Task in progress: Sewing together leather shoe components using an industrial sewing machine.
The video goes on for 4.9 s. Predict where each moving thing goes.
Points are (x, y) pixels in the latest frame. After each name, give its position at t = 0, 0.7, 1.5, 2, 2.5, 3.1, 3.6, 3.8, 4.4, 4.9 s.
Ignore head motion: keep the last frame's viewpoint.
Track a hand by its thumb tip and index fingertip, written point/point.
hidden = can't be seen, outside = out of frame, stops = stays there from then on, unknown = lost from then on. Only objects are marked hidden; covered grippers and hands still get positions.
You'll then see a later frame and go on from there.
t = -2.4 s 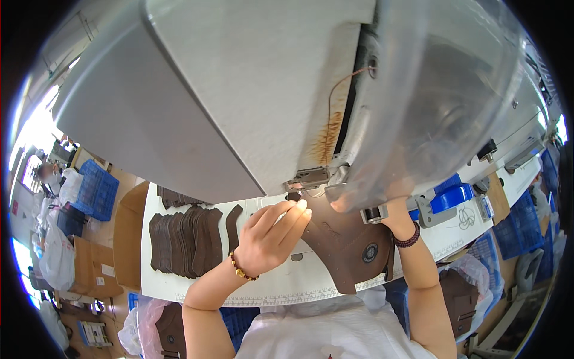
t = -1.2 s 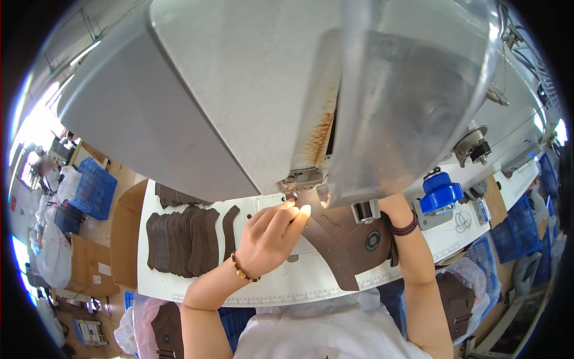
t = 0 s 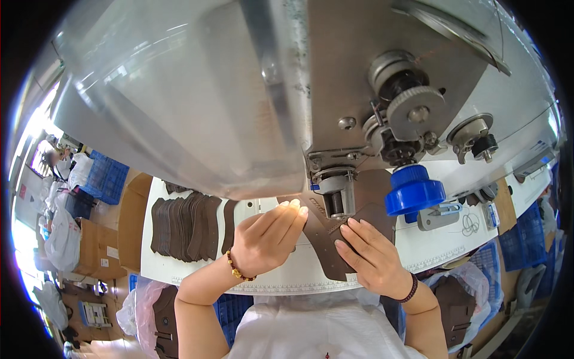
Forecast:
brown leather boot panel with round badge: (345, 224) (347, 216) (337, 228) (332, 236) (332, 235) (330, 228) (332, 214) (333, 210) (336, 203) (330, 205)
curved brown leather strip: hidden hidden (279, 232) (288, 201) (287, 201) hidden hidden hidden (284, 212) (286, 204)
left hand: (287, 221)/(300, 211) (286, 217)/(298, 204) (287, 213)/(290, 198) (287, 229)/(293, 221) (284, 228)/(292, 223) (280, 214)/(290, 209) (278, 207)/(294, 195) (273, 207)/(291, 194) (276, 215)/(286, 199) (281, 218)/(291, 203)
right hand: (352, 259)/(340, 241) (350, 258)/(334, 242) (306, 282)/(309, 245) (360, 213)/(360, 190) (360, 207)/(361, 187) (359, 200)/(360, 180) (361, 176)/(363, 159) (358, 169)/(360, 154) (321, 249)/(311, 234) (328, 247)/(314, 229)

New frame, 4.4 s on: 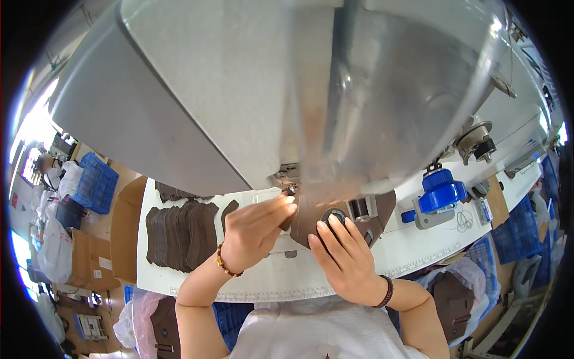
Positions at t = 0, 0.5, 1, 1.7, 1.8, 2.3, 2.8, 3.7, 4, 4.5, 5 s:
brown leather boot panel with round badge: (339, 206) (333, 209) (327, 203) (329, 199) (330, 196) (327, 199) (321, 195) (361, 194) (375, 194) (380, 229) (121, 288)
curved brown leather strip: (289, 217) (290, 209) (291, 201) (290, 200) (290, 200) hidden hidden hidden hidden hidden hidden
left hand: (279, 221)/(290, 204) (285, 224)/(296, 209) (285, 220)/(296, 211) (288, 225)/(293, 221) (288, 224)/(293, 220) (284, 212)/(290, 206) (281, 210)/(294, 196) (280, 200)/(286, 197) (286, 206)/(284, 200) (322, 266)/(330, 257) (101, 333)/(91, 327)
right hand: (325, 252)/(316, 238) (332, 250)/(319, 233) (329, 235)/(322, 221) (334, 236)/(321, 221) (336, 243)/(323, 227) (340, 234)/(322, 216) (345, 217)/(331, 206) (337, 215)/(324, 203) (336, 221)/(317, 198) (416, 253)/(436, 237) (357, 297)/(356, 267)

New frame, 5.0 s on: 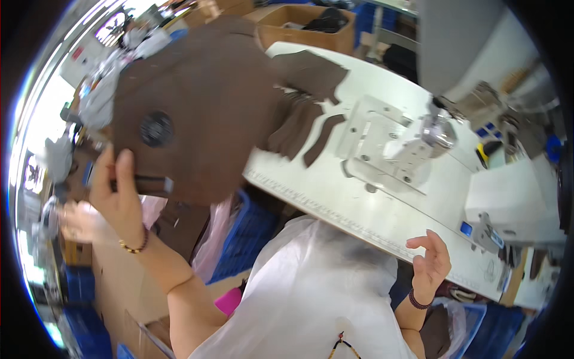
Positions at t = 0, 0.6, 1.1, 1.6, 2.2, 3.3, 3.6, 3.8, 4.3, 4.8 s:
brown leather boot panel with round badge: (190, 117) (188, 211) (186, 215) (228, 178) stops
brown leather boot panel with zipper: (436, 332) (436, 332) (436, 332) (436, 332) (416, 338) (402, 259) (402, 243) (399, 239) (379, 249) (400, 237)
curved brown leather strip: (322, 138) (322, 138) (322, 138) (322, 138) (282, 142) (319, 132) stops
left hand: (124, 152)/(115, 142) (171, 193)/(166, 195) (165, 192)/(163, 192) (271, 120)/(271, 107) (303, 119)/(308, 107) (410, 225)/(391, 216) (410, 193)/(393, 207) (410, 194)/(390, 204) (402, 179)/(386, 194) (415, 185)/(408, 169)
right hand: (411, 258)/(426, 230) (424, 244)/(437, 221) (427, 247)/(440, 226) (482, 276)/(489, 270) (431, 341)/(436, 355) (391, 245)/(426, 194) (411, 221)/(436, 178) (420, 202)/(432, 183) (372, 269)/(380, 259) (402, 208)/(426, 186)

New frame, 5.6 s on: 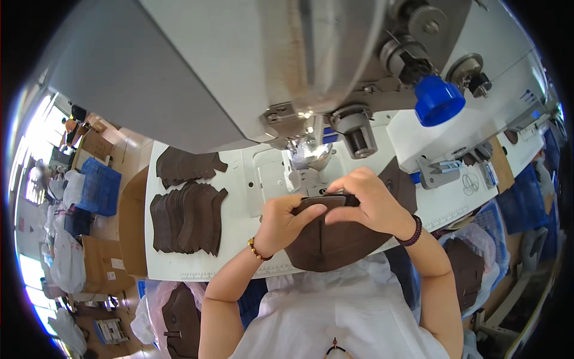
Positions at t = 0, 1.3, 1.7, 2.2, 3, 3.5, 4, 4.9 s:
brown leather boot panel with zipper: (348, 229) (340, 198) (346, 200) (349, 207) hidden hidden hidden (344, 198)
curved brown leather strip: (216, 221) (239, 219) (285, 234) (291, 224) (283, 228) stops
left hand: (319, 210)/(309, 211) (246, 173)/(237, 160) (292, 202)/(303, 195) (295, 189)/(307, 178) (293, 187)/(306, 178) (292, 185)/(302, 175) (288, 182)/(301, 168) (293, 180)/(301, 166)
right hand: (326, 225)/(333, 193) (342, 171)/(339, 155) (344, 172)/(338, 150) (337, 167)/(329, 149) unknown

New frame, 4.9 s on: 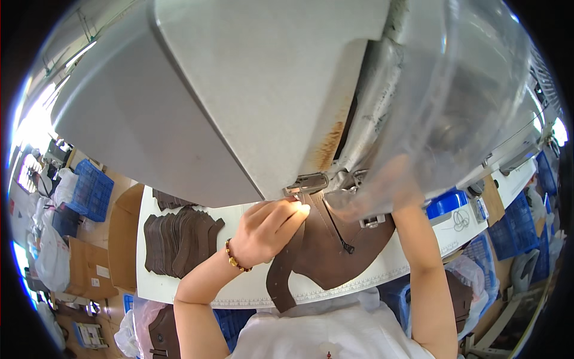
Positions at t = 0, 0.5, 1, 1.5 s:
curved brown leather strip: (282, 263) (272, 246) (289, 261) (288, 267)
left hand: (294, 221)/(303, 210) (296, 220)/(297, 203) (287, 243)/(297, 231) (288, 239)/(297, 234)

